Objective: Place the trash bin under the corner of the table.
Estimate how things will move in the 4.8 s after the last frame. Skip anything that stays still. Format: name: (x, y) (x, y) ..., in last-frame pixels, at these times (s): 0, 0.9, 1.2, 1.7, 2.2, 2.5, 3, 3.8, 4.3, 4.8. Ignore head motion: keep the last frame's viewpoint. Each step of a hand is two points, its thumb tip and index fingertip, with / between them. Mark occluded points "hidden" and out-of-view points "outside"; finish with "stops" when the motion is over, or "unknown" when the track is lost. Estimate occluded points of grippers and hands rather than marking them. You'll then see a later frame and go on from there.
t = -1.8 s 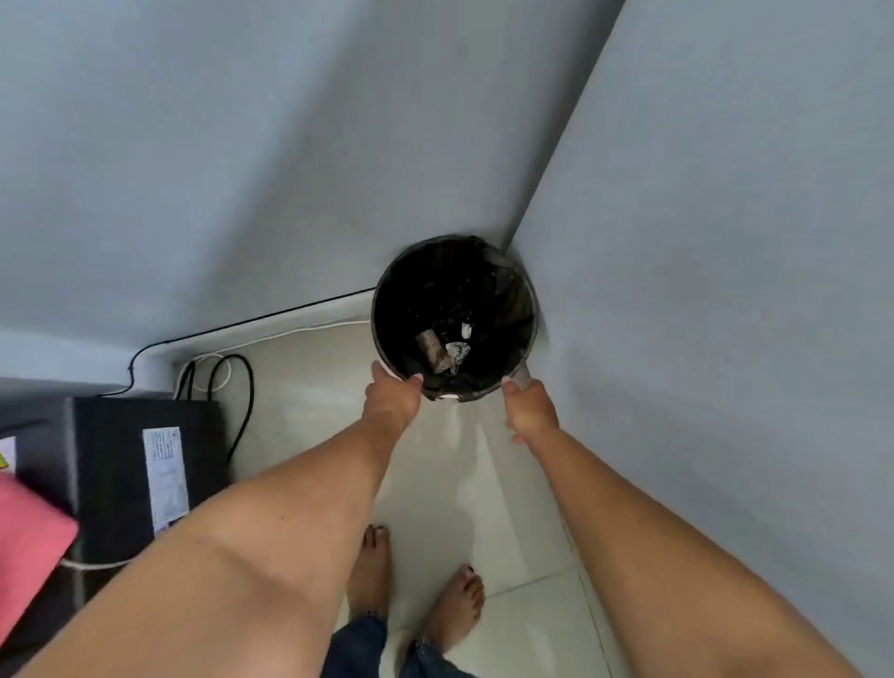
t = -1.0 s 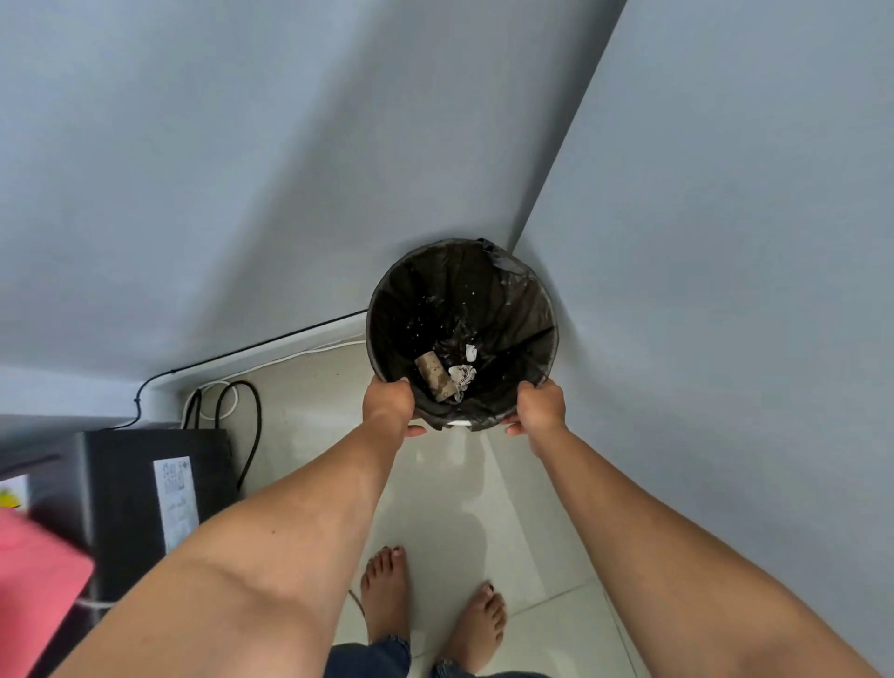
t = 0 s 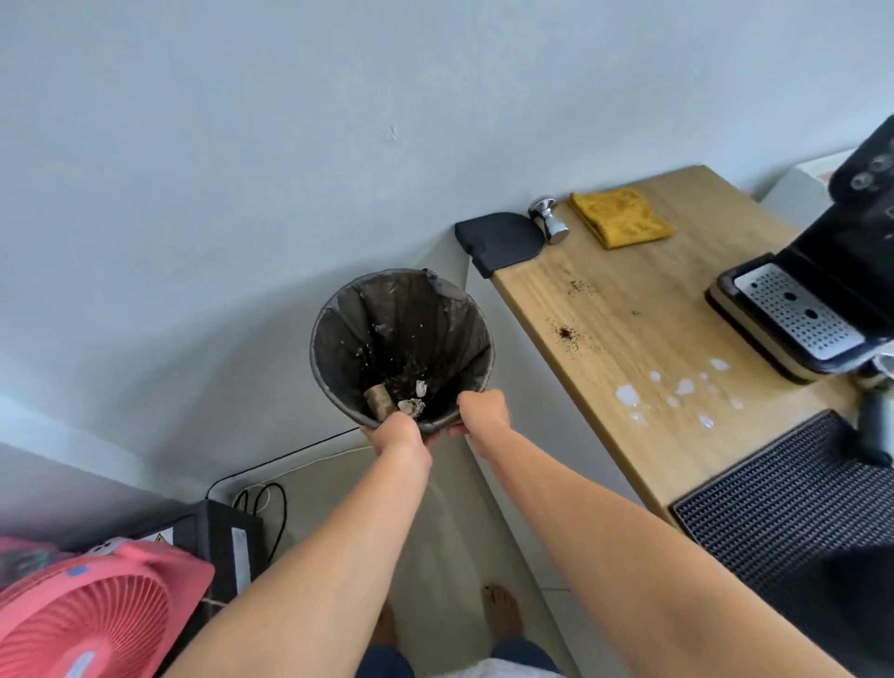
black lined trash bin: (402, 350) (415, 341) (420, 337) (424, 333) (438, 349) (444, 363) (450, 369) (449, 374) (456, 373) (453, 368)
yellow cloth: (622, 217) (622, 217) (619, 212) (628, 196) (631, 263) (563, 281) (498, 283) (530, 322) (544, 286) (650, 282)
left hand: (406, 422)/(380, 409) (441, 416)/(416, 413) (450, 408)/(426, 407) (455, 401)/(429, 401) (457, 421)/(423, 413) (453, 434)/(413, 426) (461, 446)/(418, 433) (468, 449)/(421, 441) (458, 450)/(410, 436) (462, 443)/(408, 432)
right hand: (462, 408)/(458, 410) (592, 235)/(612, 209) (590, 227)/(608, 208) (649, 189)/(651, 200) (622, 262)/(621, 254) (548, 284)/(547, 270) (535, 260)/(523, 268) (521, 342)/(520, 317) (570, 270)/(554, 277) (627, 279)/(639, 269)

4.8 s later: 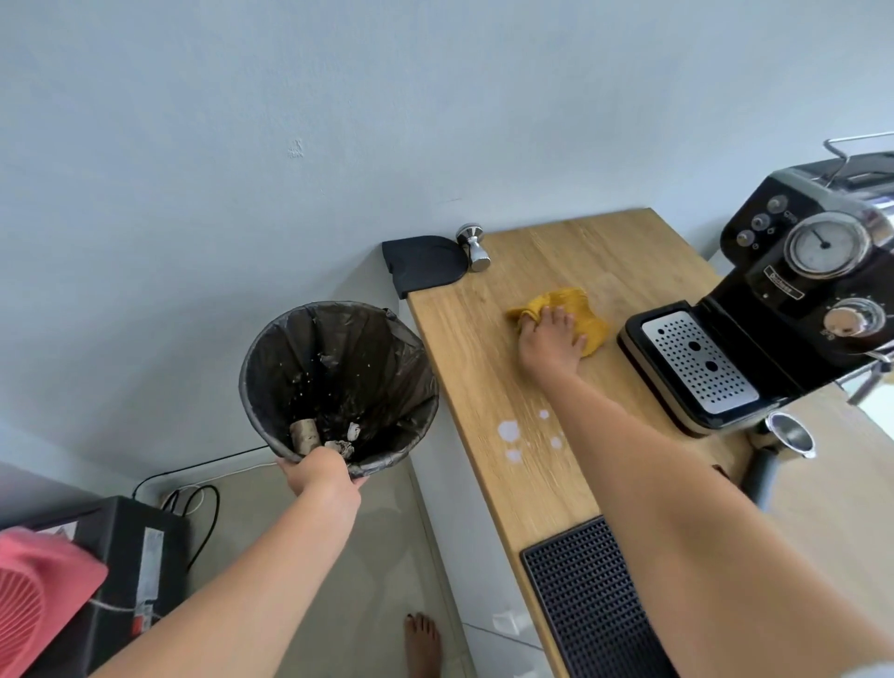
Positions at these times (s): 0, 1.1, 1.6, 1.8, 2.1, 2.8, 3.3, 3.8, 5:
black lined trash bin: (338, 387) (338, 377) (333, 374) (336, 373) (337, 374) (337, 378) (307, 385) (296, 406) (354, 448)
yellow cloth: (562, 320) (559, 276) (410, 314) (341, 369) (414, 293) (494, 310) stops
left hand: (329, 465)/(281, 448) (316, 450)/(283, 438) (326, 447)/(281, 429) (325, 444)/(283, 428) (320, 446)/(280, 429) (323, 455)/(282, 430) (286, 455)/(256, 437) (262, 474)/(253, 458) (329, 488)/(326, 475)
right hand: (532, 315)/(551, 306) (567, 273)/(543, 287) (387, 321)/(390, 311) (355, 328)/(352, 349) (437, 264)/(425, 277) (443, 324)/(484, 300) (370, 374)/(392, 338) (372, 424)/(380, 422) (400, 459)/(401, 454)

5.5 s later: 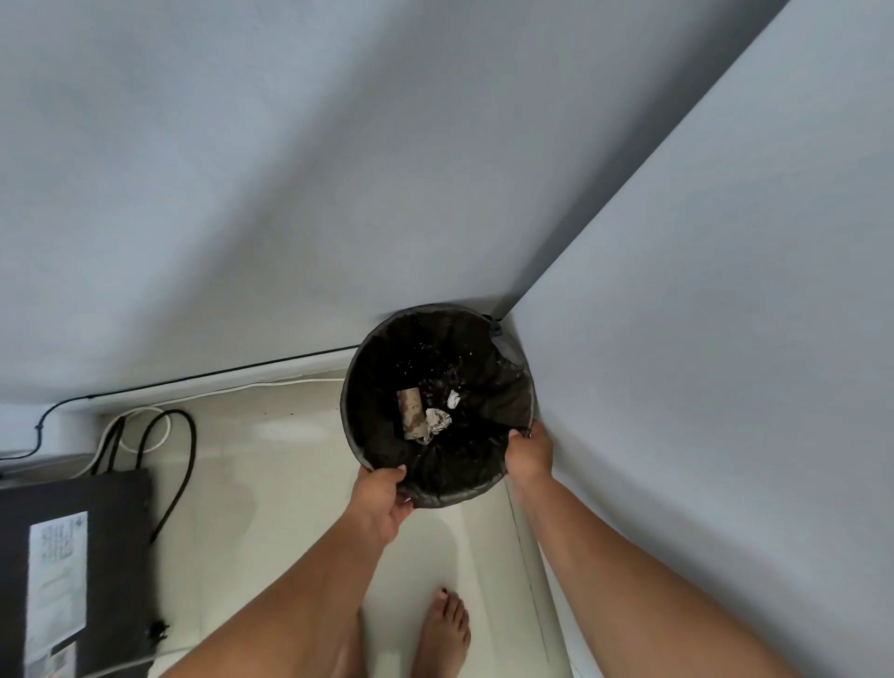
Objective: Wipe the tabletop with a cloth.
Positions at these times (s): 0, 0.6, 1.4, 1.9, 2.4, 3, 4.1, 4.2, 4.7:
left hand: (406, 475)/(396, 456) (372, 463)/(392, 418) unknown
right hand: (512, 434)/(513, 421) (635, 454)/(602, 413) unknown

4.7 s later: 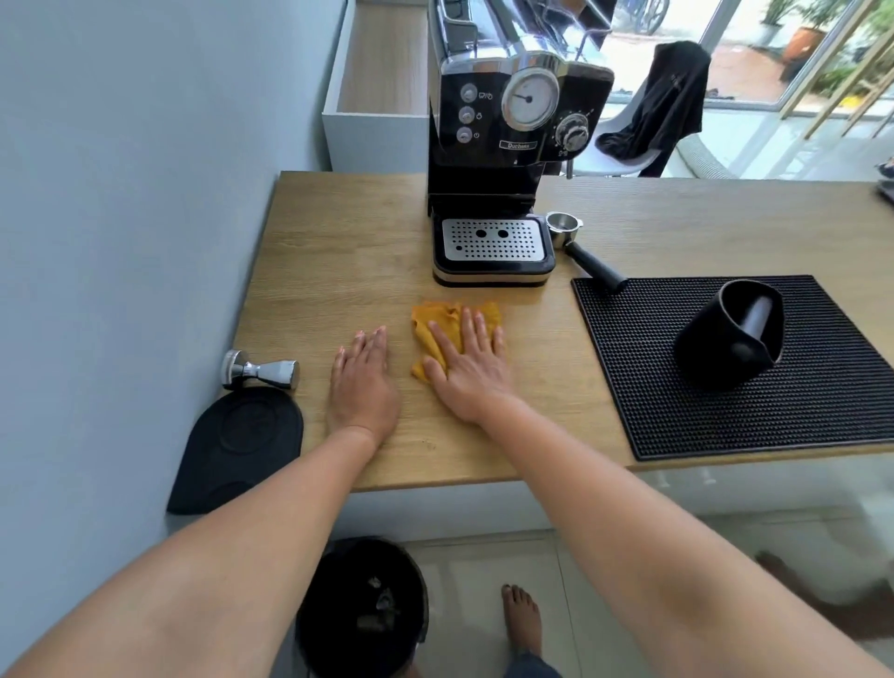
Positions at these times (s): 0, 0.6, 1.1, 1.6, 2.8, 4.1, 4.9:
yellow cloth: (454, 337) (472, 368) (533, 374) (554, 394) (492, 366) (394, 315) (333, 249)
left hand: (376, 362)/(376, 323) (357, 392)/(355, 357) (356, 393)/(355, 357) (388, 377)/(378, 346) (384, 373)/(378, 340) (280, 412)/(231, 411) (286, 411)/(242, 414)
right hand: (425, 357)/(436, 319) (448, 383)/(464, 344) (507, 386)/(527, 350) (539, 411)/(540, 372) (493, 391)/(477, 351) (390, 337)/(376, 303) (322, 270)/(323, 242)

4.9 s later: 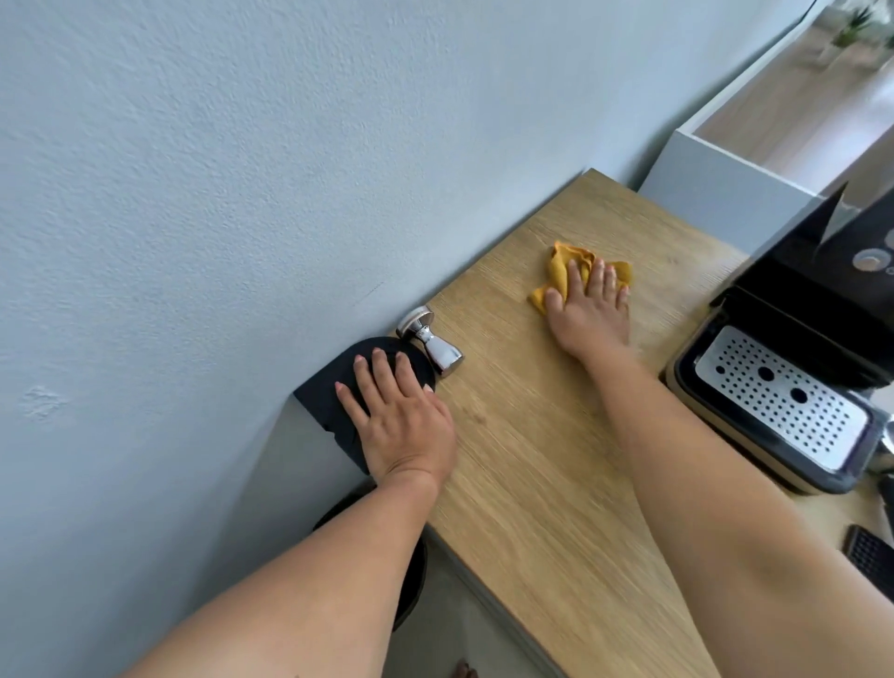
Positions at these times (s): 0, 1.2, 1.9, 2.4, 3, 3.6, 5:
yellow cloth: (580, 275) (584, 379) (706, 529) (535, 569) (583, 600) (707, 484) (435, 571)
left hand: (423, 391)/(394, 361) (425, 391)/(398, 360) (423, 390)/(396, 357) (450, 430)/(433, 365) (536, 443)/(545, 400) (532, 433)/(544, 396) (382, 461)/(431, 509)
right hand: (553, 287)/(576, 261) (560, 396)/(578, 355) (657, 537)/(696, 495) (506, 611)/(530, 540) (546, 627)/(584, 567) (658, 468)/(718, 460) (530, 515)/(499, 528)

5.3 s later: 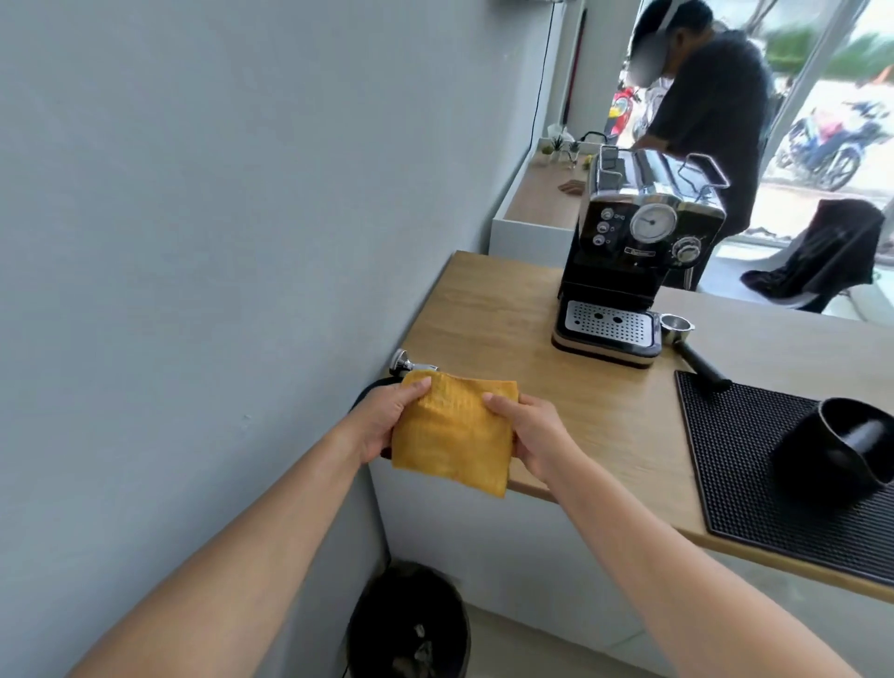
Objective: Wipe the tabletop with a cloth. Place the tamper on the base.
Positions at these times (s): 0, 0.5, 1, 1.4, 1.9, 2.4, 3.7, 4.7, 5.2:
yellow cloth: (454, 431) (470, 340) (465, 310) stops
silver coffee tamper: (409, 363) (409, 363) (409, 363) (409, 363) (409, 363) (409, 363) (411, 359) (447, 394) (440, 403)
black rubber tamper base: (374, 394) (374, 394) (374, 394) (374, 394) (374, 394) (374, 394) (387, 420) (432, 437) (431, 439)
left hand: (434, 381)/(441, 393) (445, 291)/(442, 318) (437, 283)/(432, 291) (439, 281)/(439, 282) (457, 306)/(455, 292) (458, 295)/(460, 284) (378, 433)/(362, 438) (429, 448)/(405, 456) (426, 446)/(396, 458)
right hand: (482, 396)/(484, 403) (513, 312)/(503, 329) (491, 301)/(490, 309) (494, 293)/(491, 291) (478, 303)/(477, 291) (474, 298)/(473, 292) (418, 365)/(415, 360) (433, 380)/(454, 385) (425, 389)/(448, 391)

